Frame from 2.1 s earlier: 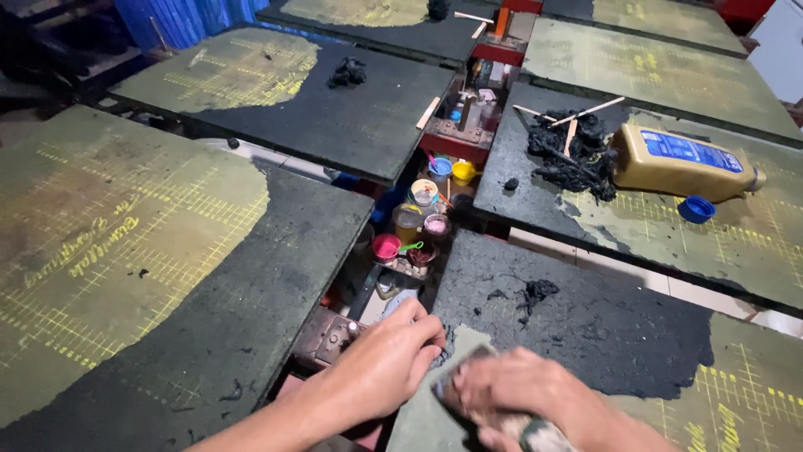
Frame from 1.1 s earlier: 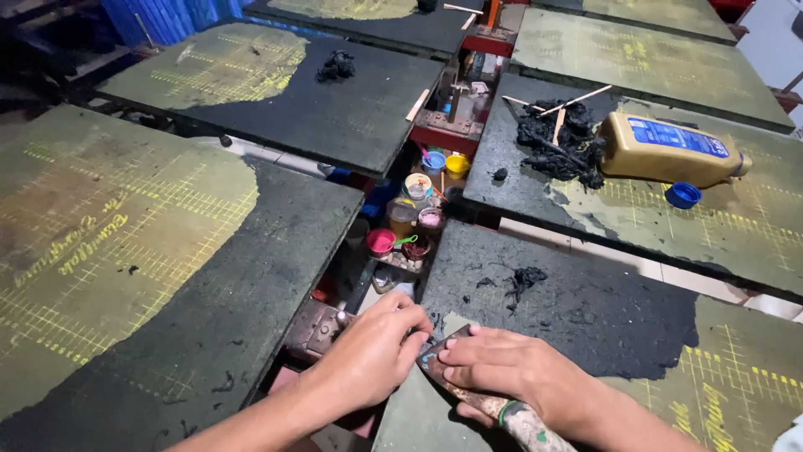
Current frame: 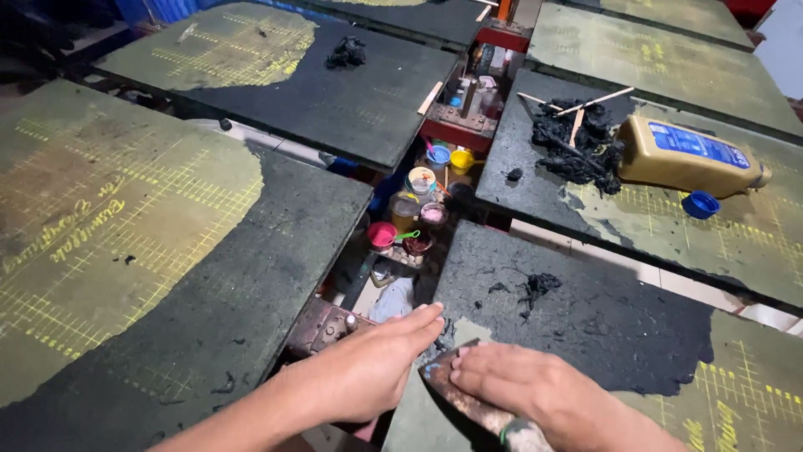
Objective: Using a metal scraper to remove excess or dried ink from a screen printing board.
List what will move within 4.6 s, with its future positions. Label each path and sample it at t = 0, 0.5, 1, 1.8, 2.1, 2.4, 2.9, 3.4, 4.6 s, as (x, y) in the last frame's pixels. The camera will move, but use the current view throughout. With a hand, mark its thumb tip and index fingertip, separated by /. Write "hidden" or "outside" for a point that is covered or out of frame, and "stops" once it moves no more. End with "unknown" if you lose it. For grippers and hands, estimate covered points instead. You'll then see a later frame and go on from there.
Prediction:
rusty metal scraper with paint-stained handle: (499, 424) (493, 423) (535, 407) (555, 397) (559, 395) (602, 339) (561, 360) (554, 350) (559, 420)
left hand: (393, 360)/(439, 322) (396, 359)/(444, 318) (406, 355)/(446, 310) (426, 342)/(450, 298) (467, 376)/(480, 336) (480, 402)/(486, 309) (434, 382)/(440, 350) (440, 361)/(428, 358) (438, 318)/(442, 320)
right hand: (495, 412)/(450, 379) (492, 401)/(454, 367) (518, 381)/(476, 369) (535, 359)/(488, 346) (519, 387)/(486, 352) (525, 340)/(523, 270) (505, 387)/(502, 356) (506, 368)/(495, 324) (531, 396)/(536, 392)

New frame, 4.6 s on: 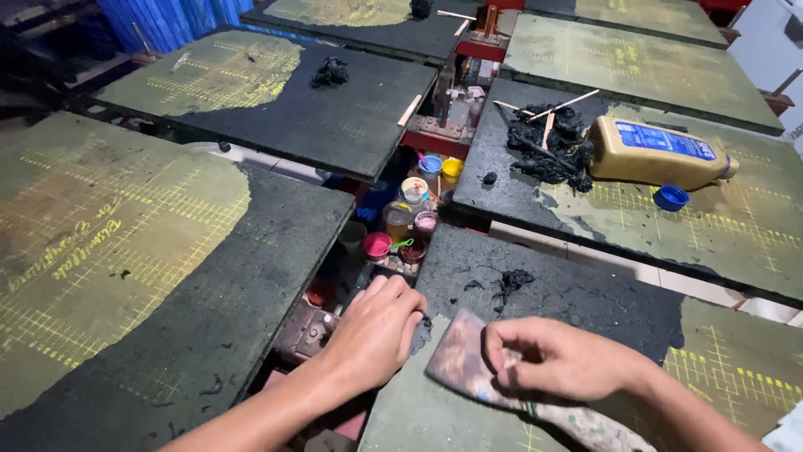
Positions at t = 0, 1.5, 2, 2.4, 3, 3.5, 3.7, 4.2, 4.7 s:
rusty metal scraper with paint-stained handle: (521, 399) (512, 399) (512, 399) (512, 399) (512, 399) (512, 399) (512, 399) (542, 373) (528, 373)
left hand: (415, 313)/(419, 315) (422, 320)/(425, 316) (442, 322)/(446, 328) (436, 322)/(468, 337) (434, 341)/(447, 319) (426, 343)/(439, 321) (423, 344)/(437, 319) (390, 337)/(432, 304) (402, 338)/(423, 317)
right hand: (501, 381)/(505, 377) (501, 312)/(495, 295) (463, 356)/(475, 335) (492, 362)/(470, 332) (506, 295)/(505, 278) (499, 325)/(487, 305) (531, 303)/(531, 290) (558, 396)/(577, 389) (552, 396)/(526, 363)

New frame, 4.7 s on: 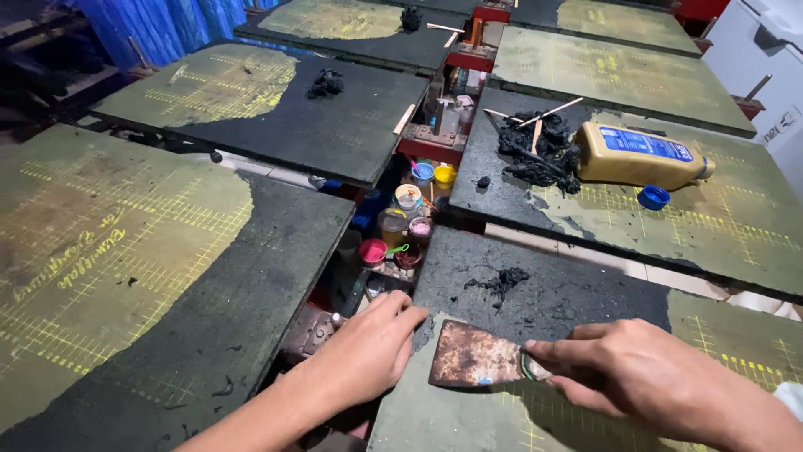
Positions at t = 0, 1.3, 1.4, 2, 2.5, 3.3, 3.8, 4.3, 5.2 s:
rusty metal scraper with paint-stained handle: (527, 362) (518, 344) (515, 342) (528, 354) (517, 352) (518, 357) (514, 352) (509, 357) (496, 353)
left hand: (405, 334)/(425, 314) (413, 338)/(429, 306) (416, 337)/(427, 305) (421, 338)/(429, 298) (415, 339)/(430, 299) (403, 332)/(429, 289) (390, 339)/(424, 298) stops
right hand: (550, 382)/(524, 353) (542, 346)/(556, 357) (535, 355)/(549, 357) (561, 360)/(557, 373) (548, 359)/(568, 364) (535, 363)/(567, 378) (537, 360)/(568, 372) (522, 356)/(568, 378) (518, 370)/(531, 376)

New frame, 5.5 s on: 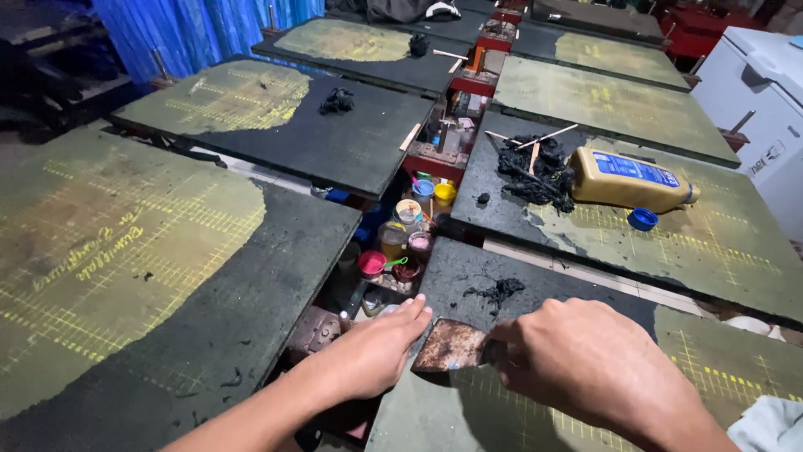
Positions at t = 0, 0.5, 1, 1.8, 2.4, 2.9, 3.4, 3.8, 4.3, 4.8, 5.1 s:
rusty metal scraper with paint-stained handle: (494, 348) (504, 349) (498, 356) (499, 356) (502, 351) (502, 361) (500, 354) (487, 349) (540, 286) (511, 332) (512, 348)
left hand: (397, 346)/(431, 309) (394, 345)/(435, 302) (380, 349)/(423, 312) (391, 353)/(425, 314) (411, 356)/(429, 319) (409, 356)/(425, 316) (408, 355)/(424, 316) (406, 332)/(432, 285) (417, 335)/(439, 296) (415, 351)/(429, 314) (398, 356)/(422, 333)
right hand: (517, 363)/(521, 366) (517, 363)/(515, 361) (515, 371)/(529, 378) (520, 382)/(527, 371) (518, 375)/(534, 356) (515, 384)/(524, 364) (516, 379)/(532, 360) (487, 371)/(479, 333) (604, 295)/(537, 288) (500, 365)/(506, 325) (480, 371)/(464, 352)

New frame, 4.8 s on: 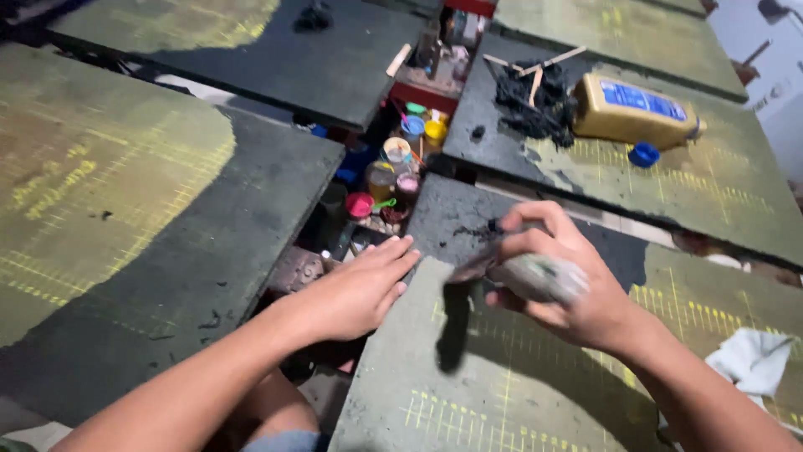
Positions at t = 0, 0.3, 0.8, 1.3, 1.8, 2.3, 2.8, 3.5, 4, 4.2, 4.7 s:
rusty metal scraper with paint-stained handle: (504, 267) (504, 283) (480, 322) (468, 334) (422, 331) (425, 329) (427, 329) (440, 329) (438, 331) (437, 330) (434, 342)
left hand: (403, 288)/(418, 251) (386, 293)/(410, 270) (361, 296)/(408, 248) (399, 325)/(401, 257) (402, 327)/(406, 311) (407, 320)/(410, 318) (414, 325)/(413, 320) (418, 320)/(422, 315) (415, 324)/(420, 322) (412, 317)/(418, 317) (379, 330)/(402, 315)
right hand: (491, 301)/(499, 260) (471, 307)/(454, 289) (470, 313)/(439, 297) (468, 326)/(421, 312) (439, 333)/(421, 320) (455, 341)/(429, 320) (439, 341)/(416, 312) (434, 331)/(422, 305) (443, 336)/(425, 315) (440, 337)/(420, 306) (434, 335)/(412, 306)

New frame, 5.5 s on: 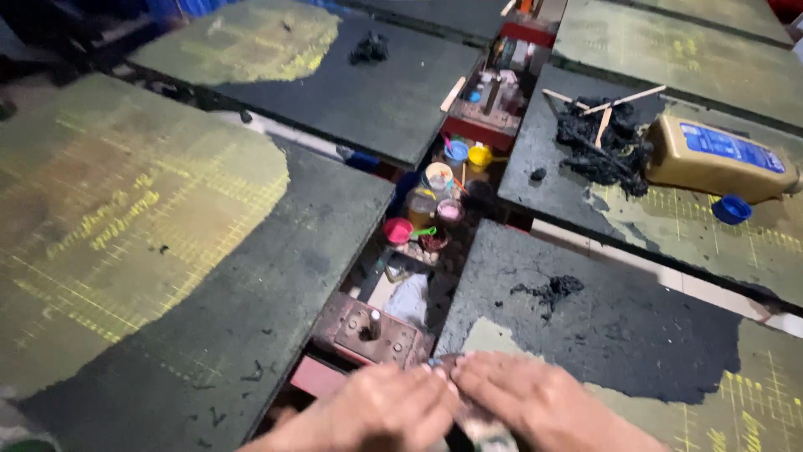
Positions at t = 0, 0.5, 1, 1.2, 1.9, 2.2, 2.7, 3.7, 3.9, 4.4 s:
rusty metal scraper with paint-stained handle: (479, 424) (477, 431) (474, 437) (484, 439) (489, 432) (468, 430) (457, 433) (460, 442) (461, 441) (467, 434)
left hand: (453, 397)/(445, 395) (452, 397)/(452, 396) (445, 403)/(458, 400) (441, 409)/(450, 395) (450, 400)/(454, 382) (441, 390)/(443, 378) (428, 401)/(444, 374) (444, 408)/(442, 404) (442, 415)/(452, 396) (439, 391)/(443, 387)
right hand: (484, 409)/(456, 378) (483, 431)/(456, 377) (480, 438)/(458, 390) (494, 428)/(455, 385) (502, 422)/(473, 382) (478, 419)/(468, 385) (474, 416)/(459, 377) (474, 429)/(463, 408) (476, 426)/(460, 392) (480, 422)/(460, 386)

